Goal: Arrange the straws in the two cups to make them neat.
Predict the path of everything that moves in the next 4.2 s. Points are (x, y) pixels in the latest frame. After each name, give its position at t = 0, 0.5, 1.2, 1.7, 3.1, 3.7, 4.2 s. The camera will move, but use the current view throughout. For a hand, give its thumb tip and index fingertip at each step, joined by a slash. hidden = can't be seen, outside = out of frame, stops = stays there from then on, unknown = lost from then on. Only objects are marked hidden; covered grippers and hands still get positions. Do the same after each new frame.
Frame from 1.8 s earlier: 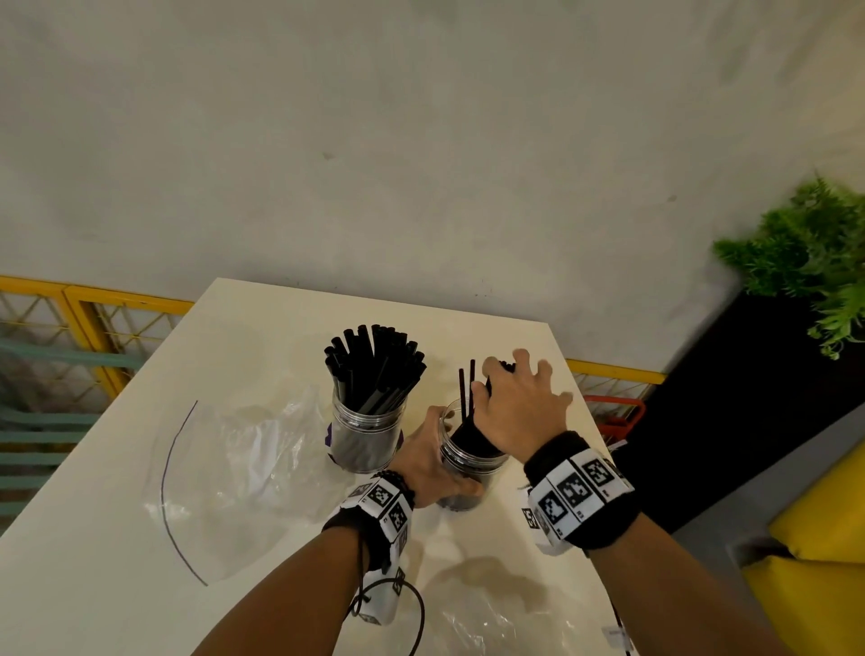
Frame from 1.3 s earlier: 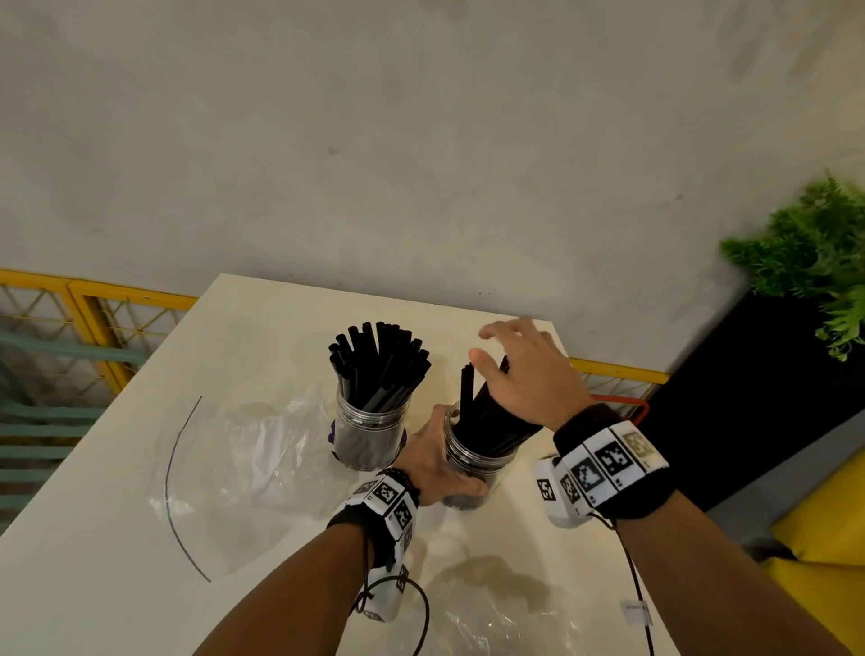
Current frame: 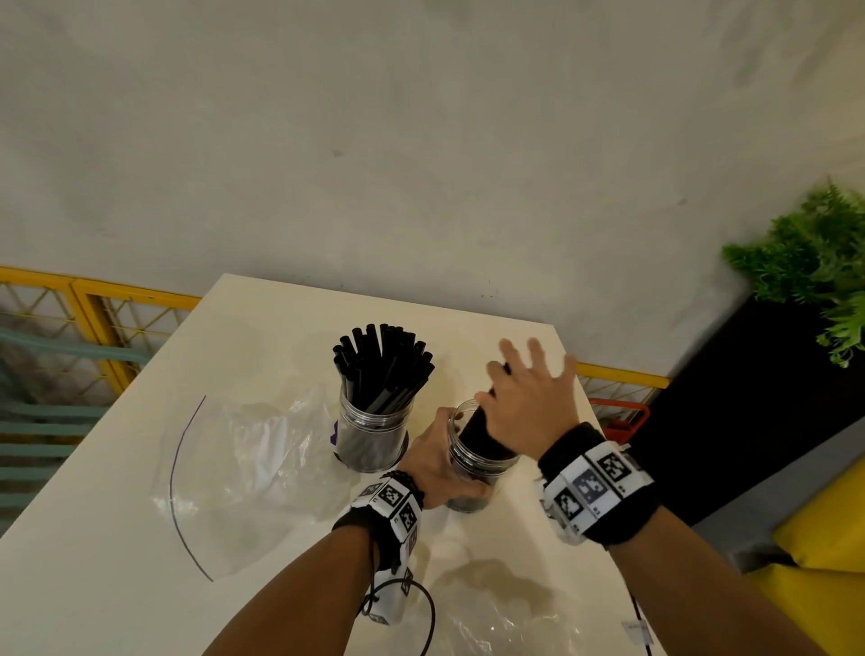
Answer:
bunch of black straws: (481, 427) (497, 430) (488, 427) (477, 429) (488, 420) (487, 424) (498, 416)
right hand: (480, 399)/(491, 383) (490, 375)/(510, 395) (488, 392)/(491, 395) (473, 384)/(486, 377) (486, 364)/(493, 371) (484, 374)/(489, 382) (485, 361)/(489, 369)

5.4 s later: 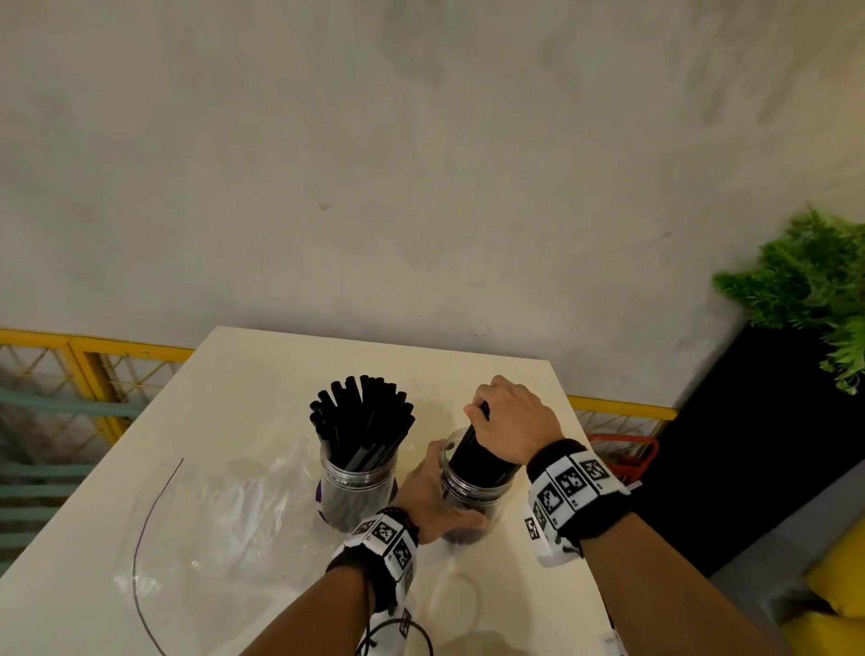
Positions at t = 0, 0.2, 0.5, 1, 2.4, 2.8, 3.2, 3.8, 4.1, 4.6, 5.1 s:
bunch of black straws: (476, 457) (482, 452) (482, 428) stops
bunch of black straws: (361, 423) (361, 423) (361, 423) (341, 413) (373, 457) (375, 451) (364, 463) (370, 454) (377, 444) (377, 454) (364, 457)
left hand: (488, 523)/(458, 439) (490, 523)/(453, 432) (459, 518)/(433, 457) (348, 498)/(319, 475) (384, 523)/(356, 461) (390, 513)/(359, 451) (391, 512)/(362, 453) (390, 514)/(360, 458) (389, 516)/(359, 456) stops
right hand: (469, 402)/(476, 409) (466, 390)/(475, 390) (491, 357)/(493, 354) (309, 423)/(331, 389) (346, 406)/(386, 402) (346, 381)/(381, 367) (333, 457)/(343, 453) (347, 407)/(356, 405) (349, 371)/(367, 377) (368, 402)/(378, 405) (317, 411)/(356, 383)

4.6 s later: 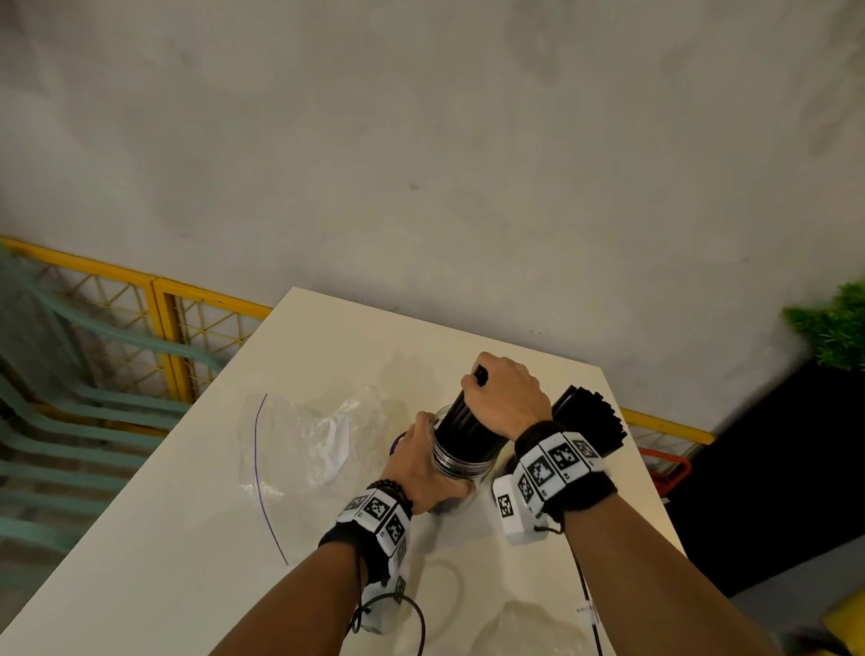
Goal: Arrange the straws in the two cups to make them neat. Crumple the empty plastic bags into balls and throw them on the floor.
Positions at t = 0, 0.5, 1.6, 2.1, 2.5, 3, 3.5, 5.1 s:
bunch of black straws: (468, 426) (464, 427) (458, 426) (475, 417) (469, 412) (462, 410) (470, 410) (483, 403)
clear zip bag with purple seal: (314, 460) (314, 460) (314, 460) (314, 460) (314, 460) (314, 460) (314, 460) (307, 528)
left hand: (475, 482)/(444, 424) (477, 483)/(447, 421) (474, 482)/(442, 424) (471, 483)/(442, 421) (467, 474)/(444, 411) (469, 477)/(444, 410) (471, 477)/(429, 392) (315, 524)/(353, 488)
right hand: (469, 378)/(473, 382) (435, 378)/(458, 359) (450, 386)/(460, 382) (472, 355)/(476, 368) (464, 365)/(473, 353) (458, 376)/(456, 350) (472, 363)/(464, 350) unknown

